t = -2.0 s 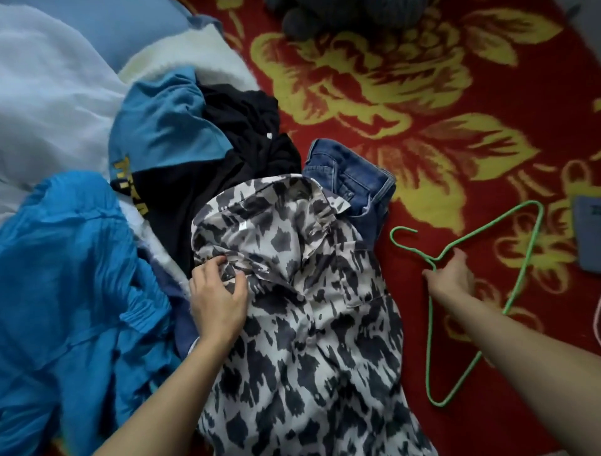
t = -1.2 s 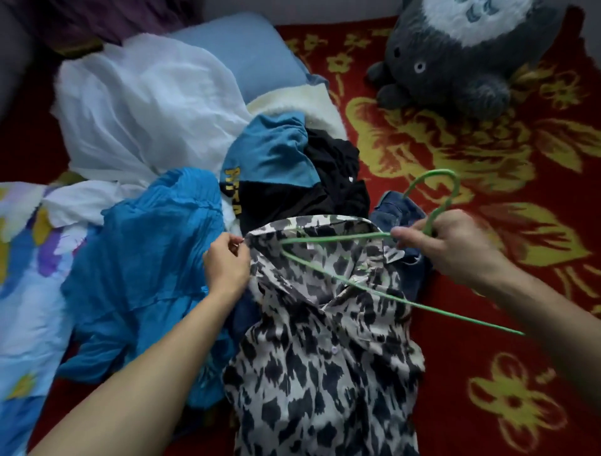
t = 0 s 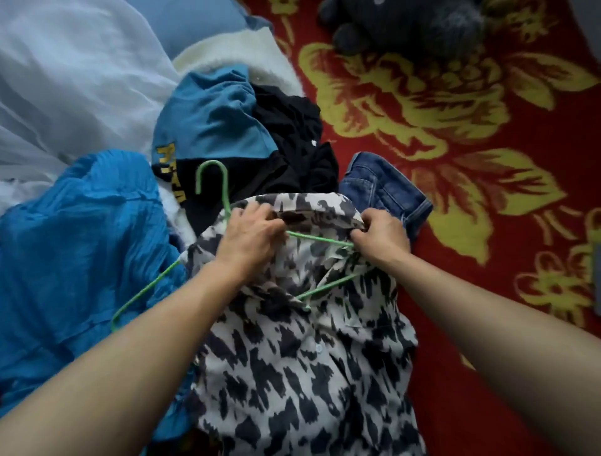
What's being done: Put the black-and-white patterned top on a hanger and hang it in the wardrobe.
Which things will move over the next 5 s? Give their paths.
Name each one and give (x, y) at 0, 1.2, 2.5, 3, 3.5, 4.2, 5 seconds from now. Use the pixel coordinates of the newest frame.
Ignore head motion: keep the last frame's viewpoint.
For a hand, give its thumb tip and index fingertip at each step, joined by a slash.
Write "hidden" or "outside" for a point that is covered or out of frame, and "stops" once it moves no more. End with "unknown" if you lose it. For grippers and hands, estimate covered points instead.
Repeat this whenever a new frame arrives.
black-and-white patterned top: (305, 343) (306, 333) (342, 312) hidden hidden hidden hidden
green hanger: (239, 268) (283, 248) (366, 151) hidden hidden hidden hidden
left hand: (288, 236)/(281, 237) (217, 246)/(206, 230) (190, 67)/(206, 78) unknown
right hand: (355, 230)/(358, 232) (354, 188)/(351, 192) (382, 10)/(369, 13) unknown

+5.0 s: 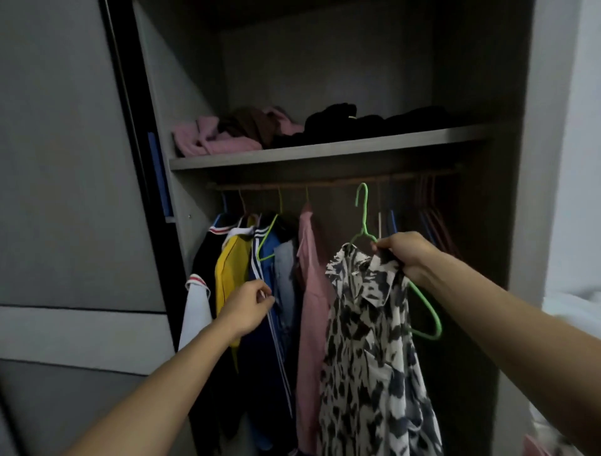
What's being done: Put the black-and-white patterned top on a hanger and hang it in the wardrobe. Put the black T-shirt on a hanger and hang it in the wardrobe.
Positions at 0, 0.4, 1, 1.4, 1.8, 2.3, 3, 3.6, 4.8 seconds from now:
black-and-white patterned top: (374, 362) (331, 283) (316, 269) (326, 280) (326, 280) (326, 280) hidden hidden hidden
green hanger: (376, 277) (344, 223) (333, 239) (332, 243) (332, 243) (332, 243) hidden hidden hidden
pink hanger: (379, 226) (379, 226) (379, 226) (378, 239) (378, 229) (380, 309) hidden hidden hidden
left hand: (273, 296)/(272, 296) (282, 260)/(282, 260) (295, 242)/(292, 242) (322, 242)/(322, 231) (307, 255)/(309, 246) (328, 287)/(335, 284) unknown
right hand: (378, 249)/(374, 251) (338, 202)/(332, 204) (328, 218)/(325, 222) (383, 232)/(385, 223) (374, 206)/(378, 204) (421, 308)/(427, 314) unknown

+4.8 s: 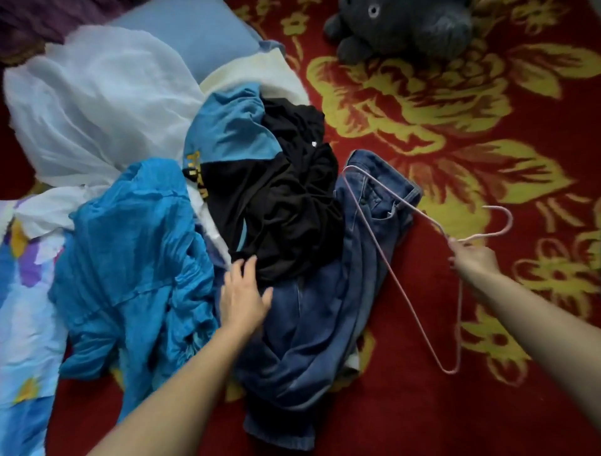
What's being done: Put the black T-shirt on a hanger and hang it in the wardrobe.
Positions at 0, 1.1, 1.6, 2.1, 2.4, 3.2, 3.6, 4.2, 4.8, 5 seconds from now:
black T-shirt with blue sleeve: (263, 183) (250, 232) (259, 244) (259, 220) (236, 237) outside hidden outside (304, 356) (316, 353)
pink hanger: (423, 263) (444, 259) (444, 259) (444, 259) (444, 259) (444, 259) (444, 259) (444, 259) (444, 259) (442, 266)
left hand: (271, 287)/(251, 255) (193, 365)/(207, 356) (244, 244)/(276, 222) (165, 271)/(156, 271) (142, 343)/(127, 342) unknown
right hand: (447, 239)/(444, 256) (226, 275)/(257, 277) (288, 354)/(285, 354) (206, 337)/(229, 310) (252, 348)/(247, 337) unknown

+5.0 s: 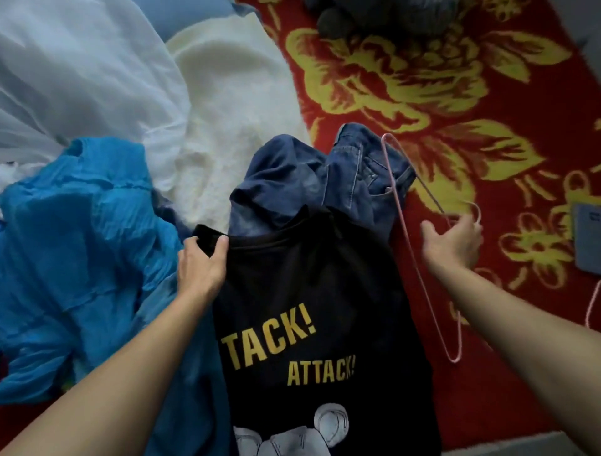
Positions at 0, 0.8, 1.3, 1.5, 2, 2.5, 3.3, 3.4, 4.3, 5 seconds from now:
black T-shirt with blue sleeve: (310, 343) (292, 342) (276, 347) (273, 350) (278, 352) (276, 359) (287, 362) (287, 362) (299, 340) (271, 365)
pink hanger: (432, 244) (346, 203) (330, 198) (255, 250) (231, 276) (227, 281) (242, 275) (251, 274) (304, 224) (265, 186)
left hand: (223, 236)/(196, 238) (179, 255)/(179, 267) (157, 251)/(155, 257) (177, 234)/(176, 238) (172, 268)/(182, 268) (199, 238)/(188, 264) (232, 249)/(231, 253) (242, 249)/(243, 252) (192, 257)/(190, 248) (147, 220)/(153, 184)
right hand: (425, 223)/(448, 220) (367, 154)/(358, 184) (286, 136)/(323, 164) (207, 207)/(237, 228) (218, 240)/(200, 245) (274, 258)/(293, 263) (316, 231)/(307, 211) (285, 255)/(282, 237) (367, 218)/(369, 214) (218, 141)/(245, 160)

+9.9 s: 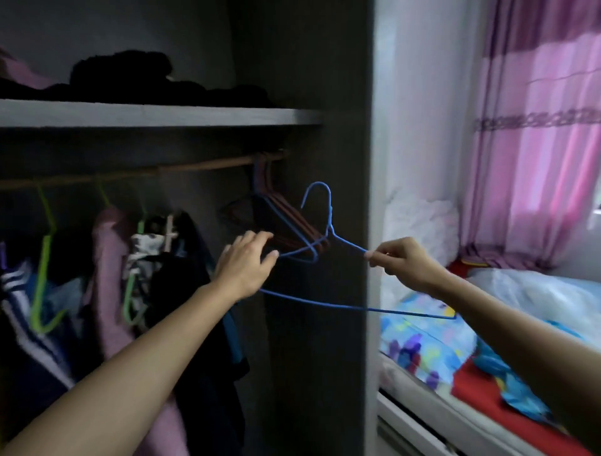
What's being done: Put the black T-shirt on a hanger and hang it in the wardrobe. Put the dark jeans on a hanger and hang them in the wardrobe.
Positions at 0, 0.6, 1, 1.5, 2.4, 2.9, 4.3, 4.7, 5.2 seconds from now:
blue hanger: (333, 273) outside outside outside outside outside stops
left hand: (275, 249)/(271, 235) outside outside outside outside outside outside outside outside
right hand: (364, 254)/(375, 271) outside outside outside outside outside outside outside outside

